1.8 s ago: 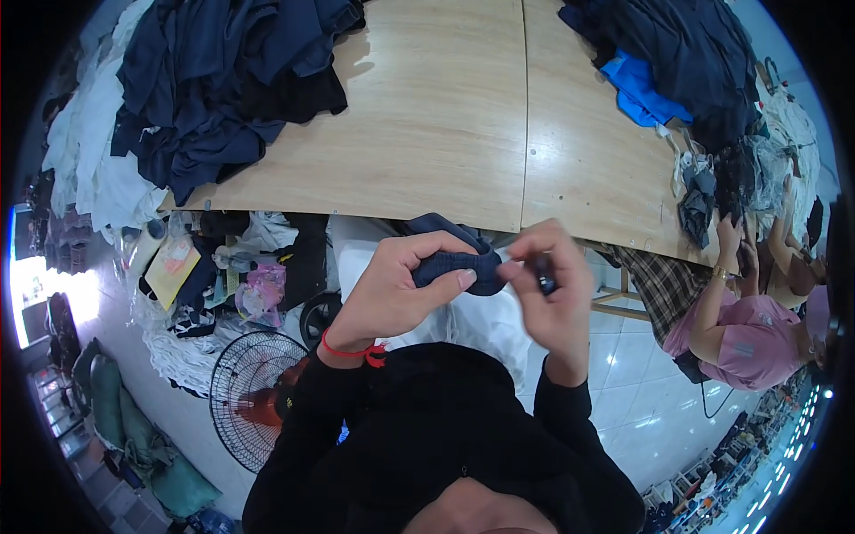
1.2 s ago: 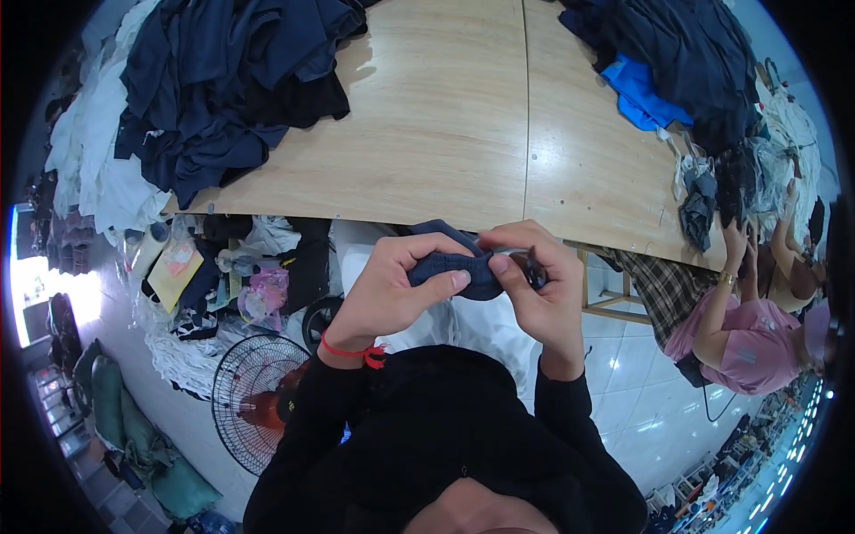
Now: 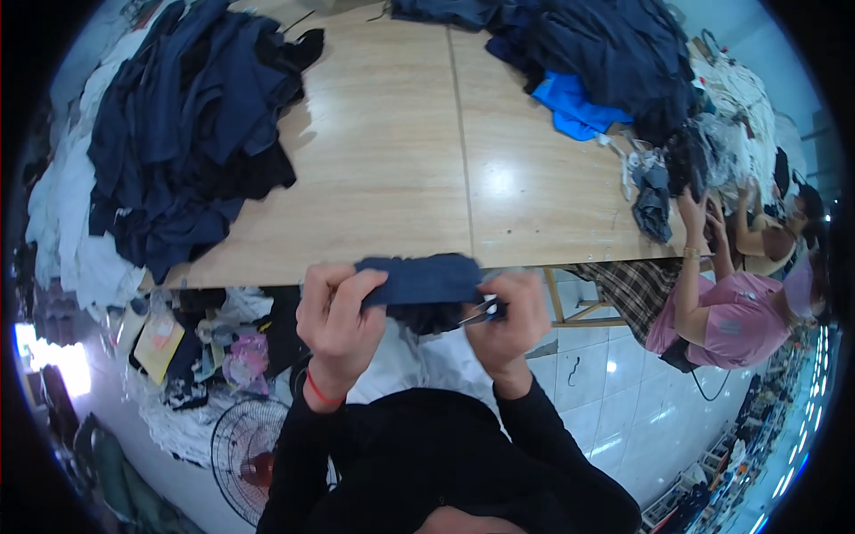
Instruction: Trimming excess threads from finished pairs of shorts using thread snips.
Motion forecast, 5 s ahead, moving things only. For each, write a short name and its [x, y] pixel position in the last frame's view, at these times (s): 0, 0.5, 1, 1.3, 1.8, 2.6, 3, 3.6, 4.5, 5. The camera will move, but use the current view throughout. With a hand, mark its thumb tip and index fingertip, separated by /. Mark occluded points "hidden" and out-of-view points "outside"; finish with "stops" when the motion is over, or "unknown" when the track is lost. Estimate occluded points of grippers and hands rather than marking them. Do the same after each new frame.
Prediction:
navy blue shorts: [423, 286] [422, 284] [443, 245] [421, 94] [420, 172] [437, 188] [428, 203] [447, 181] [406, 200] [424, 201]
blue-handled thread snips: [485, 310] [613, 273] [724, 221] [750, 177] [542, 297] [564, 280] [573, 277] [634, 116] [577, 290] [459, 307]
left hand: [363, 295]/[378, 271] [292, 285]/[261, 271] [212, 194]/[177, 153] [182, 108]/[150, 37] [325, 298]/[296, 265] [337, 285]/[347, 256] [356, 291]/[364, 274] [254, 92]/[258, 82] [303, 304]/[302, 298] [306, 310]/[294, 291]
right hand: [481, 288]/[492, 287] [577, 258]/[601, 269] [672, 196]/[692, 164] [721, 143]/[715, 111] [515, 287]/[524, 279] [551, 262]/[553, 267] [560, 270]/[572, 259] [609, 105]/[608, 93] [569, 279]/[570, 279] [440, 299]/[437, 294]

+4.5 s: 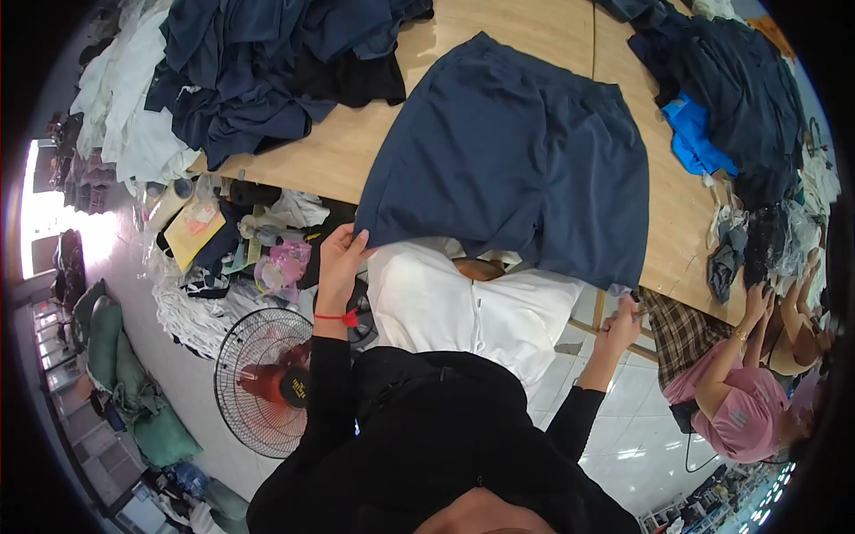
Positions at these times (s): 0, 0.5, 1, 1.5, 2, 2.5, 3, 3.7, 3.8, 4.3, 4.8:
navy blue shorts: [514, 160] [523, 165] [538, 153] [533, 156] [531, 149] [535, 151] stops
blue-handled thread snips: [633, 310] [527, 285] [618, 238] [531, 188] [565, 213] [505, 196] [518, 201] stops
left hand: [368, 231]/[367, 224] [370, 239]/[361, 215] [374, 182]/[371, 167] [403, 212]/[391, 192] [413, 212]/[406, 193] [409, 191]/[409, 182] [407, 164]/[402, 159] [399, 165]/[396, 163] stops
right hand: [630, 296]/[630, 296] [512, 270]/[510, 264] [598, 220]/[590, 218] [509, 172]/[513, 170] [537, 199]/[530, 196] [505, 197]/[514, 193] [523, 204]/[533, 192] stops

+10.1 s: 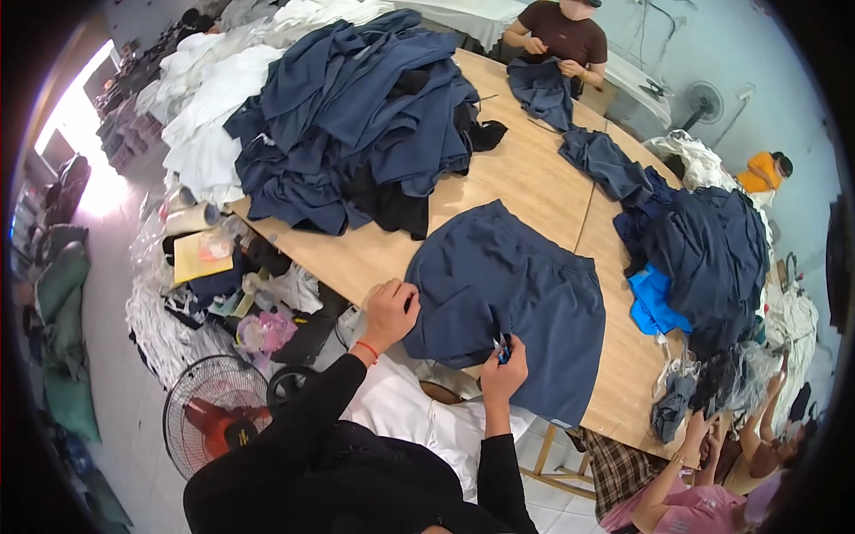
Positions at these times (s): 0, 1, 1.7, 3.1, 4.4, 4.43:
blue-handled thread snips: [502, 348] [499, 348] [496, 353] [552, 368] [597, 418] [593, 421]
left hand: [415, 297]/[413, 296] [413, 297]/[410, 296] [410, 300]/[409, 299] [362, 284]/[374, 293] [400, 285]/[402, 266] [413, 314]/[421, 306]
right hand: [502, 351]/[510, 336] [500, 349]/[509, 335] [496, 354]/[507, 339] [543, 360]/[536, 368] [580, 398]/[579, 391] [580, 408]/[581, 402]

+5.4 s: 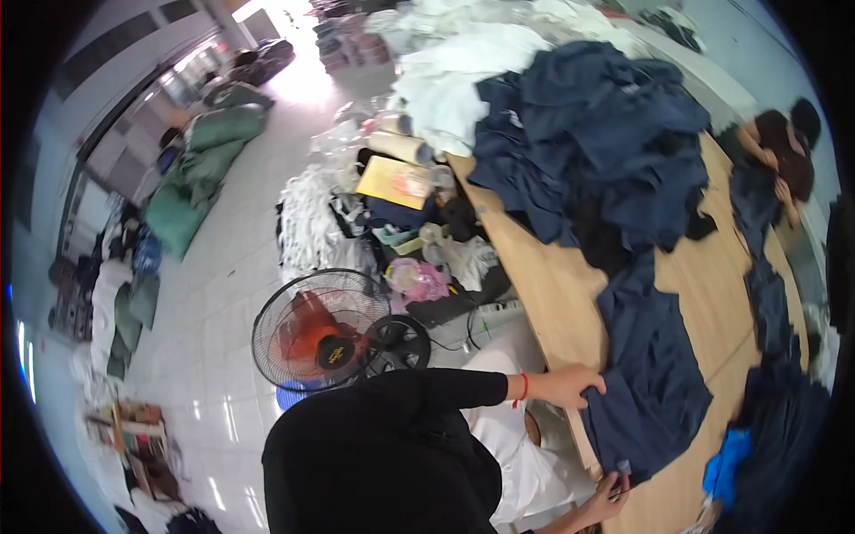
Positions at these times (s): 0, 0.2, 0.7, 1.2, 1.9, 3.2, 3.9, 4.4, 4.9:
navy blue shorts: [648, 376] [642, 361] [644, 369] [632, 371] [640, 381] [647, 395] [651, 395] stops
blue-handled thread snips: [617, 491] [616, 480] [633, 500] [639, 506] [633, 495] [626, 489] [592, 485] [587, 452] [591, 450]
left hand: [586, 401]/[601, 393] [582, 392]/[589, 383] [604, 386]/[602, 380] [602, 351]/[606, 350] [594, 351]/[606, 370] [589, 417]/[585, 423] [600, 416]/[595, 426] stops
right hand: [618, 476]/[629, 473] [616, 461]/[619, 470] [637, 485]/[627, 486] [634, 501]/[632, 491] [630, 487]/[632, 479] [637, 475]/[646, 468] [596, 467]/[592, 467] [578, 442]/[598, 451] [586, 440]/[596, 453]

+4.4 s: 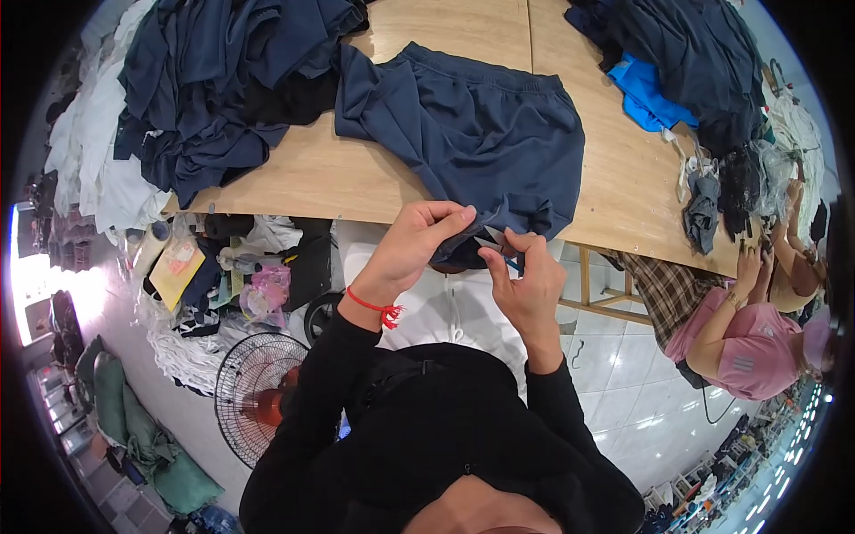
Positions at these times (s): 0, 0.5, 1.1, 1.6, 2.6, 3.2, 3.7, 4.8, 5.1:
blue-handled thread snips: [500, 247] [500, 242] [540, 232] [513, 255] [502, 246] [519, 237] [570, 258] [507, 254] [555, 241]
left hand: [467, 210]/[478, 221] [469, 210]/[479, 222] [464, 202]/[476, 203] [450, 189]/[459, 188] [476, 229]/[468, 195] [477, 228]/[470, 192] [416, 188]/[412, 162] [479, 218]/[481, 228] [469, 216]/[474, 226]
right hand: [480, 250]/[509, 235] [484, 241]/[508, 239] [523, 230]/[538, 228] [501, 253]/[517, 250] [491, 242]/[500, 242] [519, 230]/[519, 231] [546, 243]/[551, 232] [493, 233]/[497, 221] [529, 231]/[534, 229]

